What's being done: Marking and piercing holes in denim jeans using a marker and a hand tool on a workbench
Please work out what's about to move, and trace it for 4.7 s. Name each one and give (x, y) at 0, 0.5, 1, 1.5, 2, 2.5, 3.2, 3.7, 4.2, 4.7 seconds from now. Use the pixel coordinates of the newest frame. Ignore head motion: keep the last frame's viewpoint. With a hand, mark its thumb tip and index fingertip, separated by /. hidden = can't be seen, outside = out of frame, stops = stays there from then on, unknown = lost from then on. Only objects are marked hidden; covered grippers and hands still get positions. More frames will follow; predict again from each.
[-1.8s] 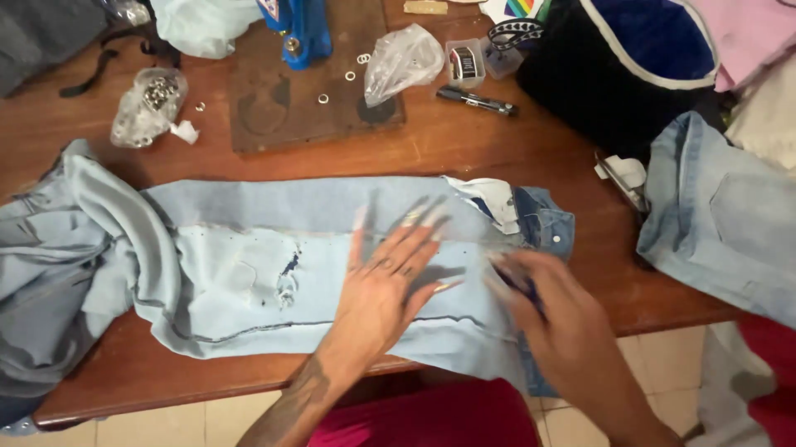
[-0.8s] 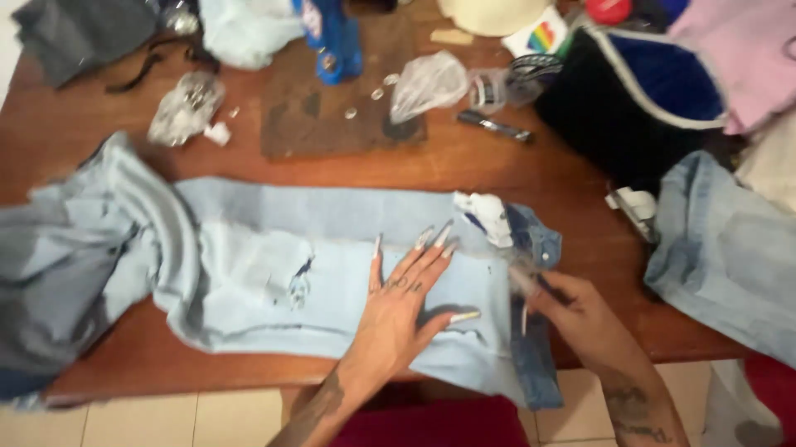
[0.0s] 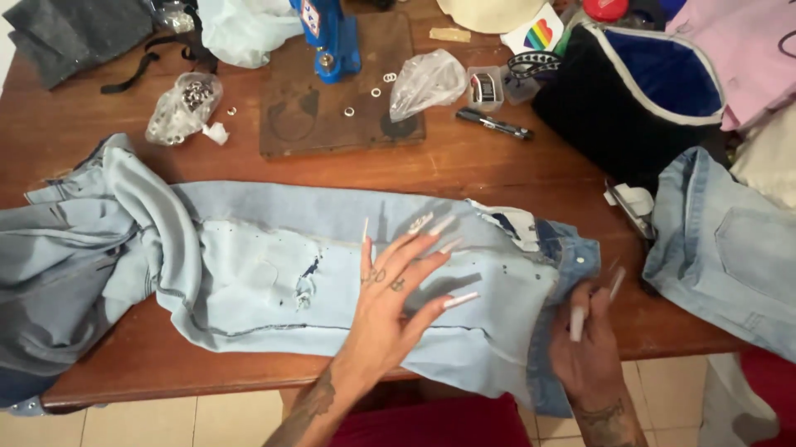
blue-handled thread snips: (590, 318) (583, 308) (605, 315) (598, 315) (495, 282) (493, 275) (489, 274) (488, 276) (487, 272) (544, 285)
left hand: (447, 298)/(447, 259) (473, 274)/(480, 249) (471, 268)/(474, 263) (459, 267)/(469, 260) stops
right hand: (603, 290)/(578, 319) (595, 293)/(597, 262) (617, 288)/(621, 258) (586, 310)/(566, 322) (491, 297)/(537, 300) (491, 295)/(530, 295) (496, 288)/(521, 286) (486, 290)/(510, 289) (483, 288)/(504, 304) (543, 265)/(535, 304)

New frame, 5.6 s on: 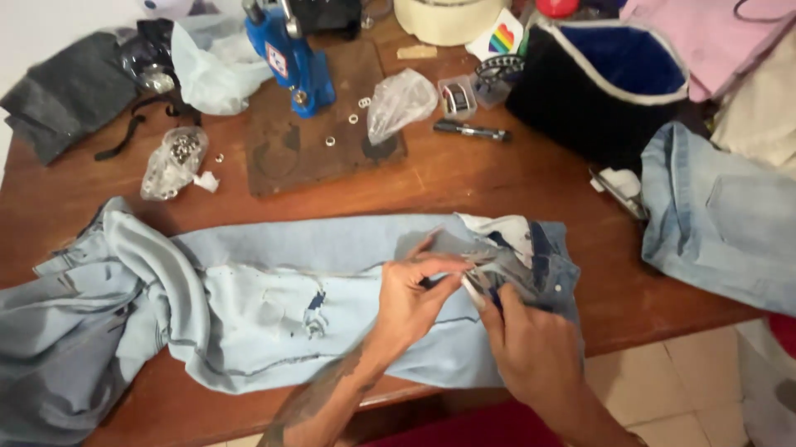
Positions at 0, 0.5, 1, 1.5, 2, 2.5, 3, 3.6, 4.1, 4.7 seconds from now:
inside-out light blue jeans: (302, 308) (306, 308) (306, 308) (302, 311) (311, 302) (318, 302) (323, 301) stops
blue-handled thread snips: (486, 287) (486, 286) (490, 284) (501, 242) (522, 258) (533, 223) (495, 236) (561, 262) (495, 281) (490, 279)
left hand: (466, 271)/(471, 269) (468, 270)/(472, 267) (466, 271)/(470, 269) (470, 275)/(473, 266) (455, 286)/(462, 255) (446, 261)/(455, 256) (466, 279)/(466, 257) (458, 266)/(467, 262) (459, 270)/(469, 269) (459, 269)/(470, 269)
right hand: (479, 305)/(505, 313) (478, 302)/(500, 310) (490, 298)/(500, 311) (489, 252)/(519, 237) (502, 259)/(534, 251) (520, 228)/(541, 210) (485, 238)/(504, 228) (541, 275)/(572, 267) (498, 299)/(522, 278) (496, 300)/(513, 276)

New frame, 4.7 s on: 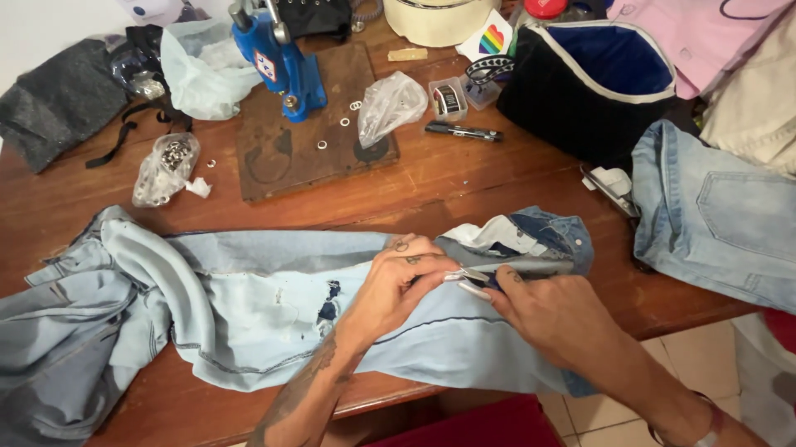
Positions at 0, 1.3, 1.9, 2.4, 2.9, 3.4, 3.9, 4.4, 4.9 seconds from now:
blue-handled thread snips: (483, 279) (484, 279) (477, 275) (515, 257) (487, 237) (504, 219) (506, 222) (473, 284) (468, 269)
left hand: (448, 272)/(460, 270) (449, 274)/(462, 271) (448, 273)/(459, 266) (451, 273)/(457, 267) (456, 273)/(460, 266) (438, 280)/(441, 250) (436, 266)/(444, 262) (428, 267)/(442, 266) (433, 268)/(445, 269)
right hand: (489, 301)/(505, 276) (487, 301)/(511, 284) (481, 298)/(500, 288) (514, 276)/(520, 262) (476, 252)/(500, 221) (496, 232)/(515, 207) (493, 238)/(515, 208) (472, 307)/(496, 278) (477, 290)/(494, 267)

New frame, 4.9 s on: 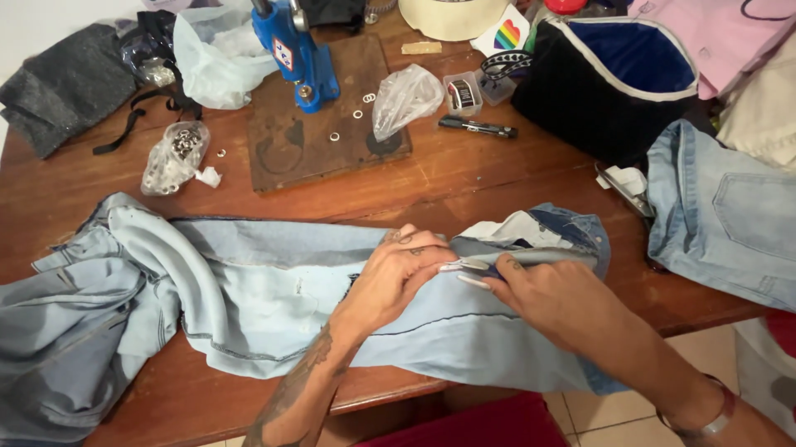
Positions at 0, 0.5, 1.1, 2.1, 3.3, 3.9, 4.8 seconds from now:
blue-handled thread snips: (481, 267) (479, 270) (503, 247) (511, 226) (471, 268) (468, 263) (464, 264)
left hand: (449, 265)/(460, 266) (447, 265)/(464, 265) (447, 264)/(462, 262) (436, 259)/(439, 258) (425, 264)/(441, 262) (410, 267)/(438, 261) (416, 267)/(444, 260)
right hand: (491, 288)/(507, 265) (487, 290)/(503, 276) (503, 268)/(510, 262) (500, 241)/(516, 217) (481, 286)/(503, 269) (481, 282)/(497, 263) (471, 280)/(483, 270)

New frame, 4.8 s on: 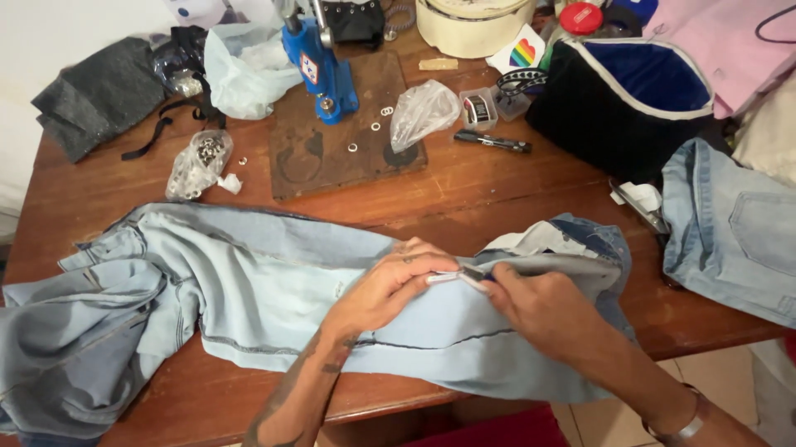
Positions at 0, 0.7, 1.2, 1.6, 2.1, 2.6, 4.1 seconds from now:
blue-handled thread snips: (479, 276) (480, 282) (475, 277) (542, 264) (531, 247) (536, 246) (472, 269)
left hand: (434, 276)/(461, 271) (432, 276)/(459, 268) (433, 274)/(458, 269) (432, 274)/(459, 270) (432, 284)/(434, 260) (445, 269)/(447, 268) (435, 265)/(447, 263)
right hand: (486, 291)/(498, 282) (479, 303)/(496, 285) (479, 296)/(493, 301) (547, 270)/(539, 283) (519, 261)/(545, 238) (520, 261)/(545, 242) (478, 291)/(505, 280)

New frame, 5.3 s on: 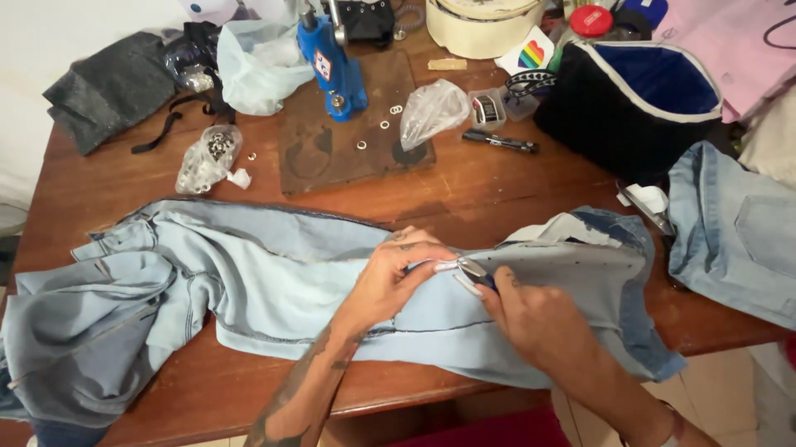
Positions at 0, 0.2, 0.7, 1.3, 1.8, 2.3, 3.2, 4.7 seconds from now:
blue-handled thread snips: (479, 274) (474, 274) (468, 271) (475, 276) (471, 274) (473, 279) (466, 274) (531, 233)
left hand: (441, 261)/(458, 260) (442, 264)/(458, 261) (445, 262)/(456, 261) (443, 265)/(458, 263) (443, 265)/(457, 263) (446, 266)/(458, 260) (448, 267)/(458, 266) (426, 266)/(432, 252)
right hand: (479, 298)/(501, 270) (475, 297)/(494, 270) (469, 292)/(492, 277) (478, 301)/(501, 275) (475, 297)/(494, 276) (474, 303)/(498, 297) (469, 292)/(480, 295) (519, 243)/(536, 221)

